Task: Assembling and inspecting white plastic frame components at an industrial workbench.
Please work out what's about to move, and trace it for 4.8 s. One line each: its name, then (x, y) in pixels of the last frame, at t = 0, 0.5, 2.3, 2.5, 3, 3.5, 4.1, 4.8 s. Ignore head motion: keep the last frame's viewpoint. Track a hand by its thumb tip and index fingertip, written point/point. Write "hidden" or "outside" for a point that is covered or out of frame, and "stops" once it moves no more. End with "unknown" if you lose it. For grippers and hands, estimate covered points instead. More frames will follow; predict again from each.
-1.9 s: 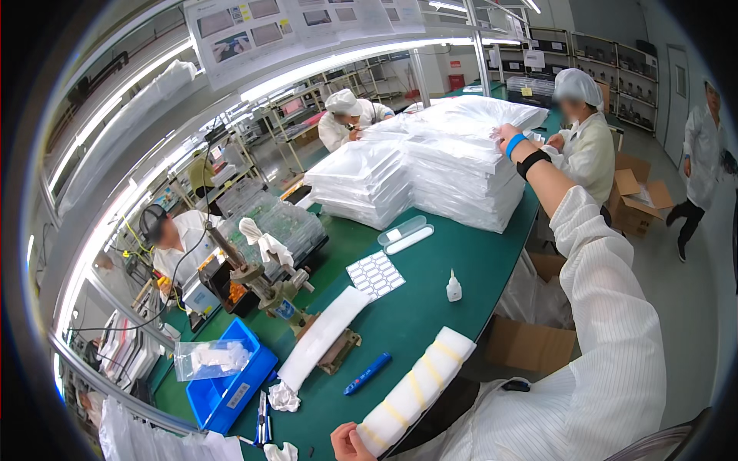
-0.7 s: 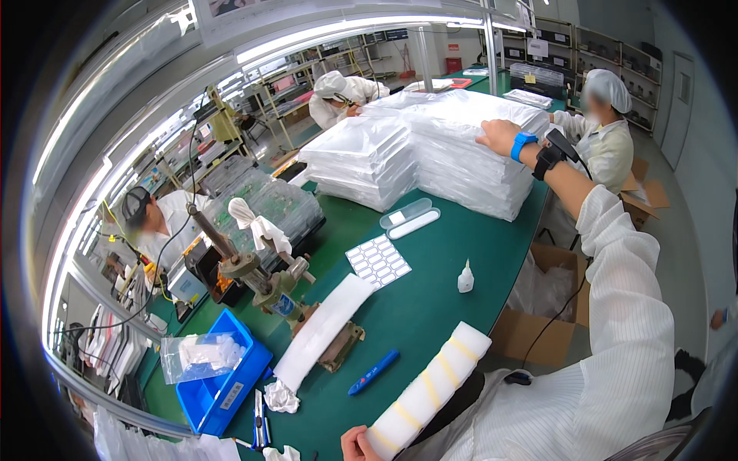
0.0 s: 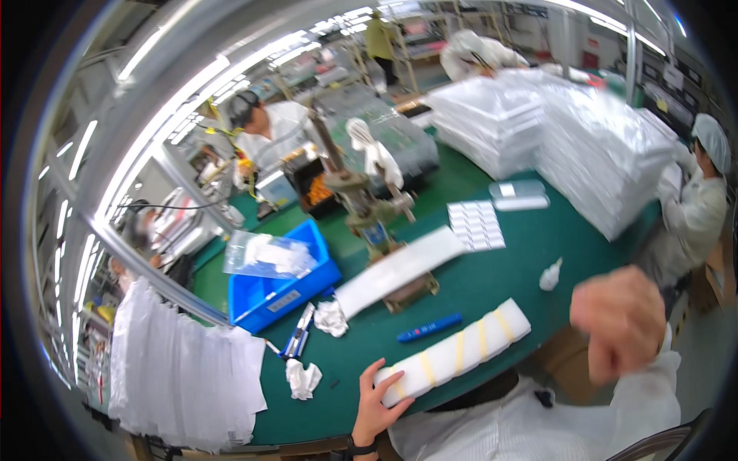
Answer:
left hand: (412, 401)/(402, 375) (382, 387)/(375, 366) unknown
right hand: (596, 323)/(583, 314) (619, 429)/(668, 362) unknown

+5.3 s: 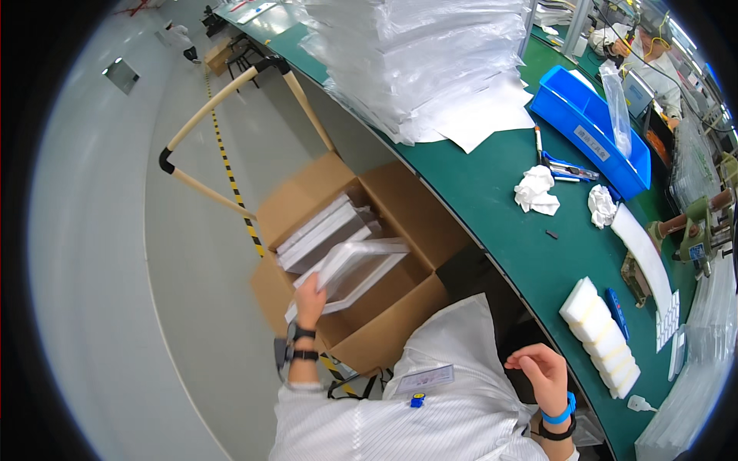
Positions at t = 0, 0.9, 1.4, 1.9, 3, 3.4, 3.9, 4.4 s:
white plastic frame: (352, 274) (569, 363) (560, 374) (544, 359) (598, 304) (609, 307) (616, 309) (616, 309)
clear plastic bag: (352, 272) (623, 369) (566, 336) (509, 187) (546, 133) stops
left hand: (322, 287)/(317, 279) (534, 333)/(551, 311) (535, 323)/(537, 314) (462, 150)/(458, 137) (524, 322)/(560, 260) (519, 330)/(548, 257) (548, 325)/(565, 262) (539, 227)/(549, 218)
right hand: (521, 361)/(515, 358) (636, 405)/(623, 401) (619, 393)/(649, 377) (595, 406)/(589, 395) (653, 307)/(639, 311) (638, 410)/(645, 404) (630, 405)/(642, 408) (606, 320)/(616, 308)

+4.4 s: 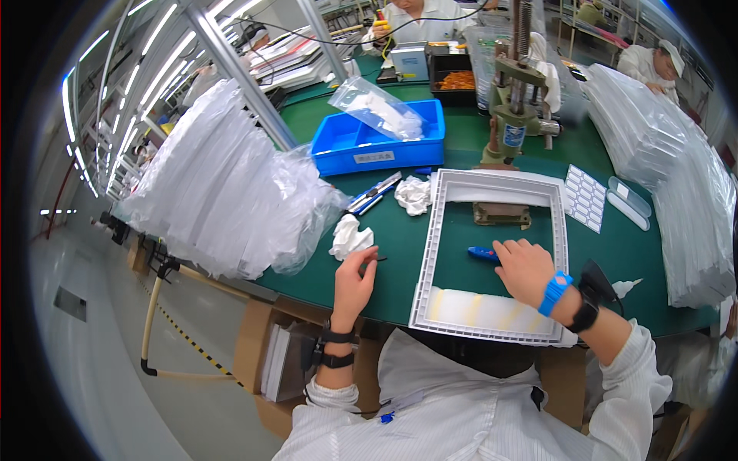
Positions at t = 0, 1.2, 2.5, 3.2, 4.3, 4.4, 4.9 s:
blue pen-shaped tool: (498, 256) (510, 268) (495, 279) (498, 266) (504, 263) stops
blue utility knife and pen: (374, 194) (373, 188) (375, 178) stops
small strip of adhesive pads: hidden hidden (461, 276) (453, 302) (481, 395) (479, 404) (478, 395)
left hand: (372, 261)/(375, 247) (376, 201)/(378, 192) (445, 286)/(468, 268) (462, 306)/(463, 297) (474, 400)/(477, 391) (473, 412)/(476, 405) (472, 402)/(474, 396)
right hand: (501, 269)/(501, 252) (502, 283)/(503, 264) (500, 288)/(493, 274) (494, 275)/(491, 270) (483, 397)/(476, 396) (476, 402)/(470, 401) (482, 401)/(471, 397)

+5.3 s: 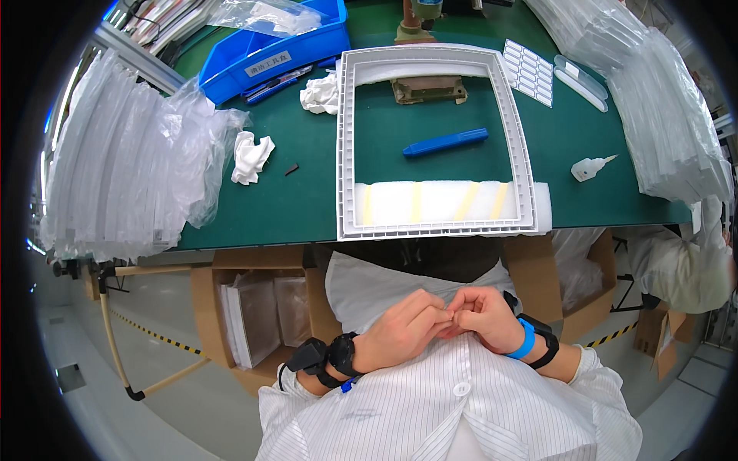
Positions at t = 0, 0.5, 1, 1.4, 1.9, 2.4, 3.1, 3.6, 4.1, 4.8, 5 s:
small strip of adhesive pads: (451, 315) (445, 310) (428, 243) (433, 242) (427, 245) (414, 235) (374, 246) (338, 185) (362, 204) (358, 194) (358, 194)
left hand: (446, 325)/(446, 315) (443, 321)/(442, 315) (430, 256)/(429, 247) (433, 254)/(431, 245) (426, 251)/(420, 240) (411, 242)/(405, 232) (376, 247)/(364, 251) (339, 188)/(327, 185) (366, 206)/(352, 202) (358, 202)/(353, 197) (359, 203)/(354, 197)
right hand: (454, 318)/(446, 317) (453, 312)/(444, 308) (458, 233)/(460, 227) (455, 239)/(463, 230) (435, 243)/(427, 243) (418, 236)/(410, 239) (382, 240)/(378, 237) (352, 124)/(363, 129) (354, 127)/(371, 128) (351, 129)/(367, 132) (351, 127)/(365, 133)

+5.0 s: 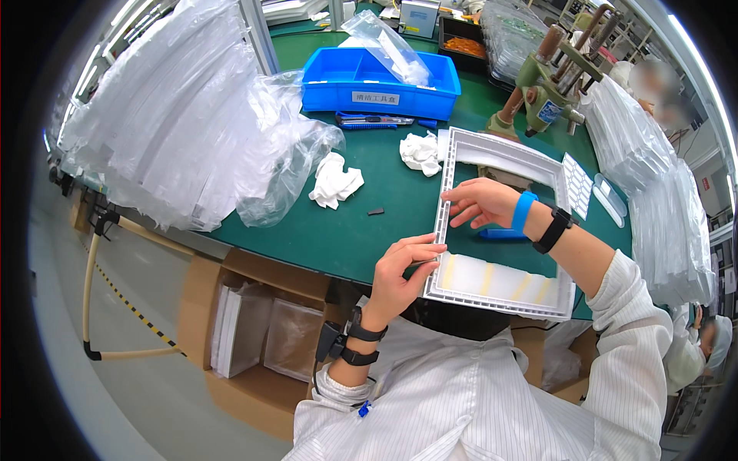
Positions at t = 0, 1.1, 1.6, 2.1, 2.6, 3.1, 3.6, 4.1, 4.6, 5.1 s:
small strip of adhesive pads: (439, 256) (507, 332) (504, 331) (513, 321) (553, 262) (549, 264) (558, 262) (567, 285) (557, 294) (558, 287)
left hand: (436, 264)/(436, 258) (493, 334)/(510, 317) (490, 334)/(506, 314) (499, 315)/(508, 307) (490, 139)/(486, 136) (499, 149)/(500, 145) (501, 151)/(501, 146) (557, 284)/(575, 277) (545, 293)/(561, 282) (553, 285)/(559, 278)
right hand: (444, 195)/(448, 202) (509, 337)/(513, 329) (505, 336)/(512, 330) (521, 330)/(523, 324) (556, 265)/(553, 261) (551, 268)/(549, 263) (559, 266)/(555, 260) (565, 290)/(569, 282) (555, 297)/(563, 293) (558, 292)/(562, 287)

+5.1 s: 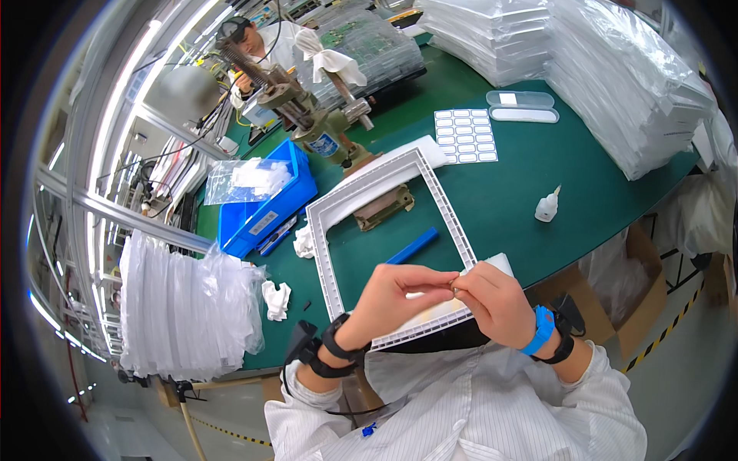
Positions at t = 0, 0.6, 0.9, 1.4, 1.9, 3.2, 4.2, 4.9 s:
blue pen-shaped tool: (409, 249) (409, 249) (409, 249) (409, 249) (409, 249) (398, 212) (393, 227) (372, 262)
small strip of adhesive pads: (455, 289) (498, 236) (494, 237) (495, 237) (485, 227) hidden hidden hidden
left hand: (446, 291)/(454, 278) (441, 220)/(450, 215) (441, 221)/(446, 217) (438, 227)/(452, 223) (405, 258)/(397, 240) (331, 309)/(333, 300) (341, 319)/(341, 303) (341, 319)/(342, 302)
right hand: (458, 295)/(458, 288) (505, 234)/(496, 236) (502, 239)/(493, 238) (502, 239)/(493, 238) (486, 233)/(480, 224) (382, 200)/(381, 209) (371, 222)/(377, 229) (364, 269)/(365, 267)

